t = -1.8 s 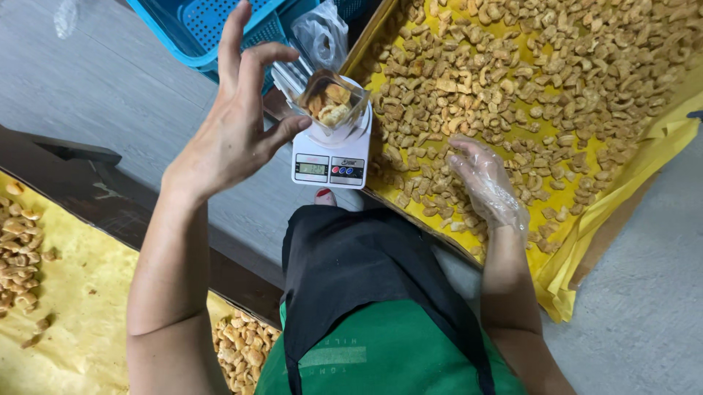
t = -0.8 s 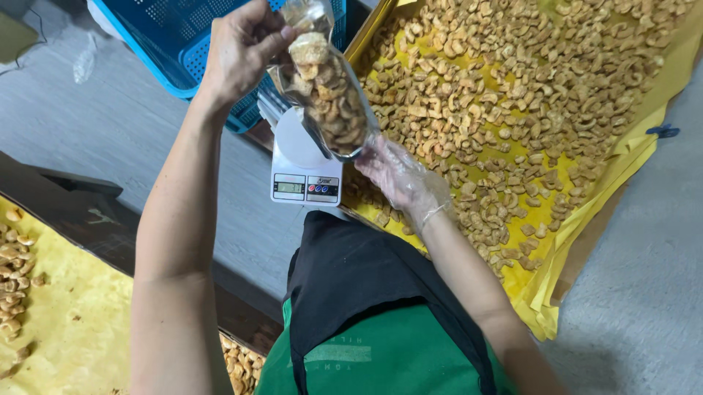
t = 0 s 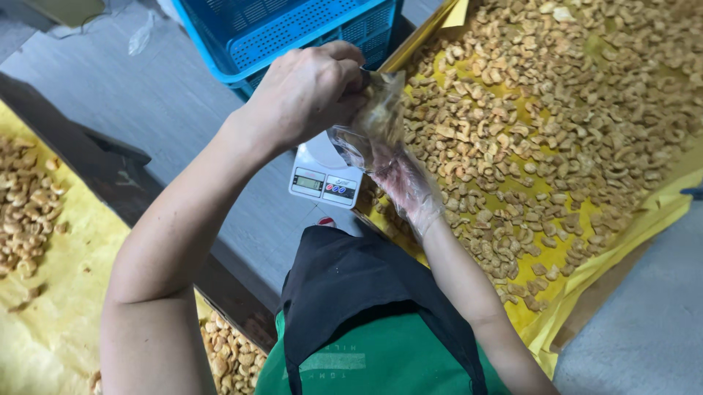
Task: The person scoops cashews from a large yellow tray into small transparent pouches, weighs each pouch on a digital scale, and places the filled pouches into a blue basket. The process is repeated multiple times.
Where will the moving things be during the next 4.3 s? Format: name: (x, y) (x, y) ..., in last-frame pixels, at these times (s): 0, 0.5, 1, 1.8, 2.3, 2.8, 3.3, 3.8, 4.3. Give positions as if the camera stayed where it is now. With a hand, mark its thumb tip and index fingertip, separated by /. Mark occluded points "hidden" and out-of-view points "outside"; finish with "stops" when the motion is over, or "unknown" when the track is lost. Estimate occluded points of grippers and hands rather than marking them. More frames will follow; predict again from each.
clear pouch filled with cashews: (371, 123) (393, 102) (361, 105) (379, 202) (375, 198) (378, 206) (374, 210) (377, 214) (361, 222)
left hand: (365, 99)/(359, 86) (207, 359)/(187, 377) (315, 162)/(281, 91) (381, 154)/(373, 155) (378, 138)/(376, 120) (387, 147)/(378, 147) (406, 149)/(398, 145) (347, 161)/(336, 157) (356, 166)/(365, 136)
right hand: (402, 146)/(383, 140) (397, 127)/(381, 118) (380, 135)/(363, 126) (400, 158)/(391, 143) (395, 153)/(385, 139) (402, 149)/(398, 138) (405, 153)/(401, 138) (412, 163)/(408, 157) (391, 163)/(377, 158)

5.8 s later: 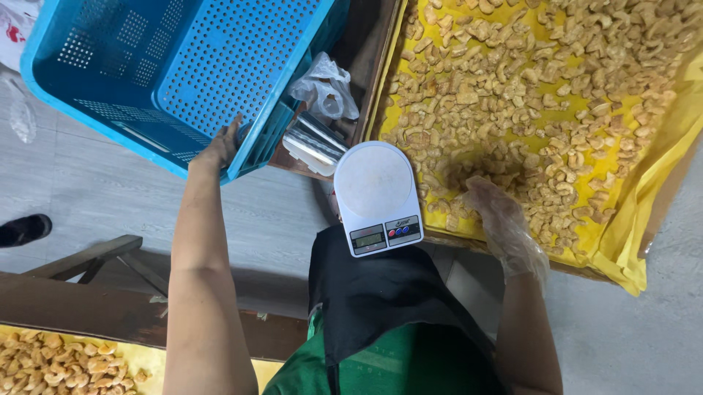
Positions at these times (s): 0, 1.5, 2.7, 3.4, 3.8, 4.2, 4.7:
transparent silver-backed pouch: hidden (290, 153) (361, 281) (363, 394) outside outside outside
left hand: (246, 138)/(241, 108) (294, 158)/(296, 157) (371, 309)/(366, 312) (404, 390)/(392, 392) outside outside outside
right hand: (468, 194)/(471, 182) (479, 201)/(473, 189) (381, 320)/(380, 316) outside/(399, 382) outside outside outside

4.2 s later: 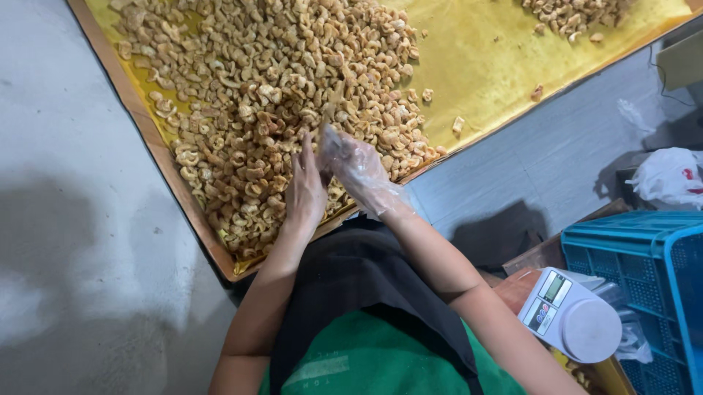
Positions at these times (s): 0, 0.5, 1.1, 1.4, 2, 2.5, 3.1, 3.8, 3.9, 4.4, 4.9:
transparent silver-backed pouch: (332, 123) (316, 173) (328, 159) (329, 162) (327, 164) (330, 160) (355, 162) (298, 109) (282, 122) (289, 120) (301, 103)
left hand: (313, 173)/(302, 134) (251, 180)/(251, 179) (265, 174)/(264, 150) (277, 172)/(273, 141) (280, 168)/(259, 151) (273, 159)/(270, 161) (279, 158)/(289, 164) (299, 138)/(308, 120) (278, 152)/(285, 121) (278, 146)/(267, 121) (290, 130)/(280, 103)
right hand: (331, 150)/(329, 134) (377, 158)/(372, 150) (378, 160)/(373, 157) (375, 167)/(366, 160) (375, 166)/(368, 166) (379, 170)/(374, 165) (408, 163)/(406, 161) (323, 126)/(312, 108) (321, 110)/(312, 82) (346, 100)/(339, 78) (355, 6)/outside

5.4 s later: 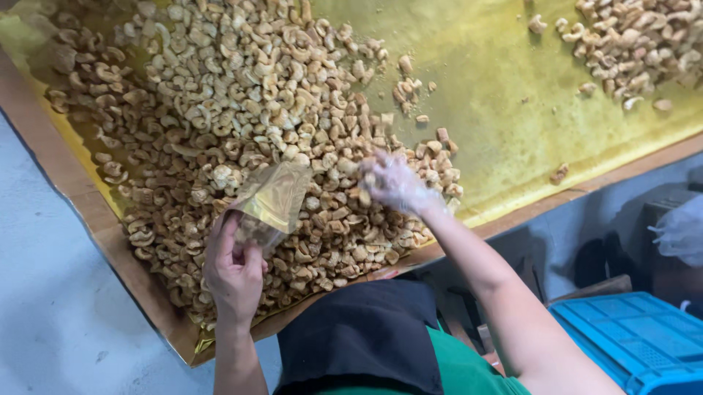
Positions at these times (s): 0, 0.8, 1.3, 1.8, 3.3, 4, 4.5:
transparent silver-backed pouch: (269, 205) (260, 243) (284, 244) (321, 207) (245, 258) (286, 254) (310, 223)
handful of cashews: hidden (378, 171) (352, 190) (320, 218) hidden hidden hidden
handful of cashews: hidden hidden hidden hidden hidden (386, 204) (303, 227)
left hand: (251, 240)/(239, 209) (236, 268)/(230, 234) (290, 256)/(272, 215) (333, 224)/(287, 190) (225, 290)/(222, 247) (272, 279)/(268, 230) (324, 244)/(287, 205)
right hand: (363, 192)/(356, 164) (397, 141)/(367, 151) (389, 153)/(345, 153) (355, 205)/(329, 171) (439, 195)/(442, 215) (400, 172)/(375, 176) (341, 211)/(333, 193)

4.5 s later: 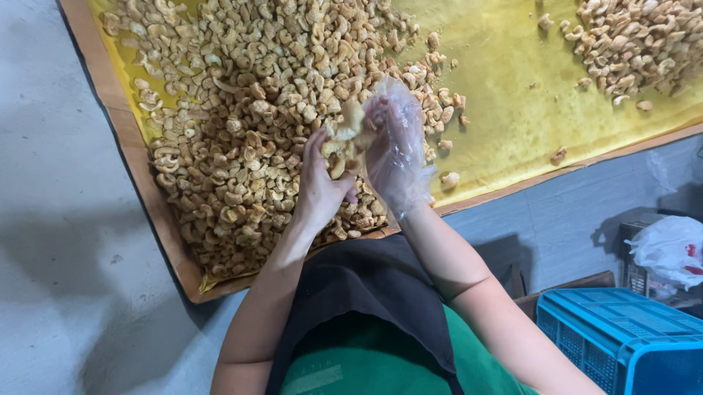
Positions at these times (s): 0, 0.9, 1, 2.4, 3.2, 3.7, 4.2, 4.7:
transparent silver-backed pouch: (343, 151) (326, 152) (323, 150) (331, 157) (347, 146) (322, 144) (285, 159) (294, 146)
left hand: (353, 174)/(323, 132) (318, 165)/(313, 128) (308, 171)/(305, 129) (317, 168)/(326, 129) (330, 154)/(336, 120) (301, 161)/(309, 118) (266, 183)/(263, 145) (273, 171)/(271, 132)
right hand: (395, 104)/(385, 94) (414, 115)/(403, 107) (453, 103)/(467, 94) (413, 112)/(396, 111) (473, 129)/(462, 113) (462, 135)/(463, 129) (438, 136)/(479, 120) (447, 114)/(441, 100)

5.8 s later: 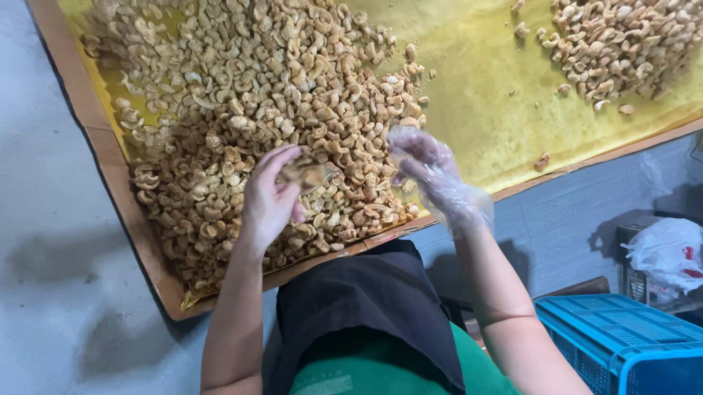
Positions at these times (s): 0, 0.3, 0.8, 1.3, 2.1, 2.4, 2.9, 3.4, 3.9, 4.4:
transparent silver-backed pouch: (308, 172) (282, 178) (277, 172) (261, 170) (257, 198) (279, 190) (293, 218) (405, 307) outside outside
left hand: (289, 184)/(297, 148) (278, 183)/(277, 150) (262, 187)/(267, 147) (239, 182)/(249, 144) (239, 217)/(243, 178) (260, 211)/(265, 173) (270, 228)/(293, 192) (389, 299)/(421, 296) outside outside
right hand: (400, 164)/(398, 145) (423, 160)/(424, 146) (437, 166)/(435, 152) (405, 207)/(406, 197) (409, 149)/(430, 146) (402, 139)/(412, 119) (393, 218)/(421, 187) (473, 351)/(491, 349) outside outside

